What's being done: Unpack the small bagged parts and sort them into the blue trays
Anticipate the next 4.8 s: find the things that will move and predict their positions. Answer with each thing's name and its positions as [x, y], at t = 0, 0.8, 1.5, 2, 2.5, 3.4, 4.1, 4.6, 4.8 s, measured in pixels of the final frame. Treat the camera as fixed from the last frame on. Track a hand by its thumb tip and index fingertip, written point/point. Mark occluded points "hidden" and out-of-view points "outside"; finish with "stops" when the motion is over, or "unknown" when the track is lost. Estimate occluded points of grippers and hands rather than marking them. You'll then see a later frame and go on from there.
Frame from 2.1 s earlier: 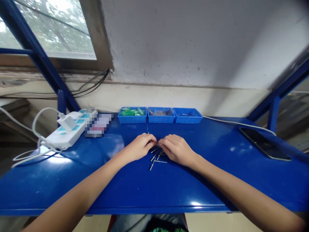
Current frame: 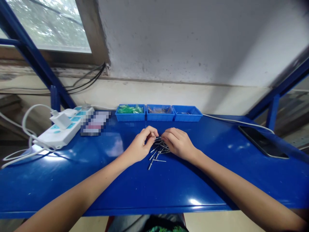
silver blind rivet: [159, 137] [194, 107] hidden hidden hidden hidden hidden hidden hidden
left hand: [154, 136]/[157, 136] [154, 142]/[153, 142] [154, 136]/[154, 139] [155, 135]/[154, 142] [151, 137]/[151, 140] [155, 135]/[151, 145] [152, 134]/[154, 139] [155, 144]/[155, 146] [157, 145]/[156, 144]
right hand: [164, 139]/[162, 137] [192, 115]/[190, 113] [165, 138]/[163, 137] [164, 141]/[162, 139] [180, 124]/[182, 120] [161, 142]/[161, 141] [165, 141]/[163, 140] [189, 122]/[189, 123] [179, 128]/[178, 132]

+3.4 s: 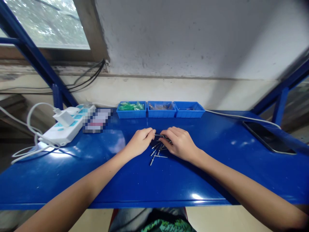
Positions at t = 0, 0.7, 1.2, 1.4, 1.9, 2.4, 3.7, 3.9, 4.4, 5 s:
silver blind rivet: hidden hidden hidden hidden [157, 134] [161, 132] [160, 133] [161, 133] [165, 127] hidden
left hand: [155, 131]/[152, 141] [153, 130]/[155, 136] [156, 140]/[156, 142] [158, 141]/[157, 141] [152, 132]/[152, 137] [157, 133]/[156, 135] [155, 133]/[156, 134] [158, 134]/[158, 133] [157, 134]/[158, 139] [155, 135]/[160, 136]
right hand: [162, 138]/[162, 137] [166, 137]/[164, 137] [191, 117]/[191, 119] [180, 124]/[179, 128] [164, 137]/[162, 135] [166, 134]/[166, 134] [165, 135]/[163, 134] [166, 134]/[165, 134] [174, 128]/[171, 128] [180, 127]/[182, 112]

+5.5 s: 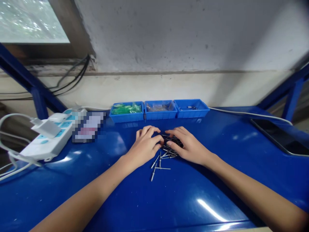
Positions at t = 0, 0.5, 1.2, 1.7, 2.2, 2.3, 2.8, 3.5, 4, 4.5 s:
silver blind rivet: hidden hidden hidden hidden [153, 149] [155, 150] [160, 144] [160, 144] stops
left hand: [160, 144]/[162, 145] [157, 140]/[157, 145] [157, 141]/[157, 146] [156, 141]/[156, 144] [149, 149]/[149, 147] [147, 149]/[147, 149] [152, 147]/[152, 149] [155, 143]/[155, 148] stops
right hand: [170, 144]/[165, 134] [169, 146]/[168, 144] [169, 146]/[167, 142] [170, 146]/[169, 143] [201, 111]/[199, 107] [202, 114]/[197, 110] [182, 135]/[172, 137] [168, 145]/[167, 144] stops

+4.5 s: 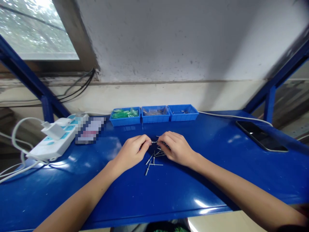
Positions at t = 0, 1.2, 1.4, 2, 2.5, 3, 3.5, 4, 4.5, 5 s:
silver blind rivet: hidden [170, 161] [172, 167] [184, 174] stops
left hand: [149, 141]/[149, 147] [149, 138]/[150, 141] [151, 140]/[152, 145] [152, 140]/[152, 144] [153, 141]/[153, 144] [154, 142]/[154, 145] [154, 142]/[152, 145] [151, 139]/[151, 140] [151, 140]/[152, 138] [152, 141]/[153, 142]
right hand: [159, 145]/[159, 143] [161, 142]/[158, 133] [162, 141]/[159, 140] [163, 137]/[162, 137] [162, 137]/[162, 136] [163, 138]/[164, 139] [162, 137]/[163, 140] [164, 138]/[163, 140] [162, 141]/[161, 143] [162, 141]/[162, 142]

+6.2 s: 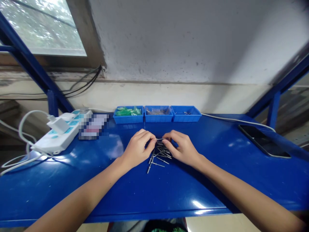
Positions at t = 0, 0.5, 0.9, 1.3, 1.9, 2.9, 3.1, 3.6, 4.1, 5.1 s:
silver blind rivet: hidden hidden hidden hidden hidden hidden hidden [153, 143] [158, 144] [160, 142]
left hand: [155, 139]/[155, 144] [154, 140]/[155, 142] [152, 138]/[153, 140] [155, 140]/[157, 142] [154, 141]/[156, 142] [154, 139]/[155, 142] [153, 138]/[154, 144] [150, 143]/[149, 145] [153, 143]/[154, 146] [156, 142]/[157, 142]
right hand: [165, 142]/[163, 142] [190, 117]/[188, 111] [175, 141]/[177, 150] [174, 140]/[166, 139] [178, 141]/[175, 147] [164, 142]/[162, 140] [164, 145]/[163, 145] [176, 129]/[177, 119] [162, 146]/[161, 143] [166, 141]/[165, 146]

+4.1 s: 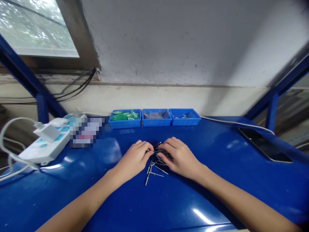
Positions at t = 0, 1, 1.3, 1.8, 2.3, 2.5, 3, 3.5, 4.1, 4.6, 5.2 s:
silver blind rivet: [156, 152] [159, 150] [159, 150] [157, 149] [158, 151] [157, 151] [190, 112] hidden hidden hidden hidden
silver blind rivet: [158, 144] [158, 144] [158, 144] [158, 144] [158, 144] [158, 144] [158, 144] [159, 140] [162, 141] [163, 143] [183, 104]
left hand: [152, 150]/[152, 153] [154, 150]/[156, 150] [154, 150]/[154, 150] [153, 150]/[155, 148] [152, 151]/[153, 152] [151, 150]/[151, 155] [159, 142]/[155, 141] [156, 139]/[156, 140] [160, 143]/[161, 142] [160, 142]/[160, 145] [159, 185]/[163, 150]
right hand: [161, 154]/[160, 150] [165, 149]/[164, 154] [164, 149]/[164, 155] [164, 151]/[162, 153] [163, 152]/[163, 154] [162, 154]/[160, 152] [194, 121]/[201, 113] [165, 142]/[164, 137] [166, 143]/[165, 143] [166, 145]/[165, 142] [189, 106]/[191, 105]

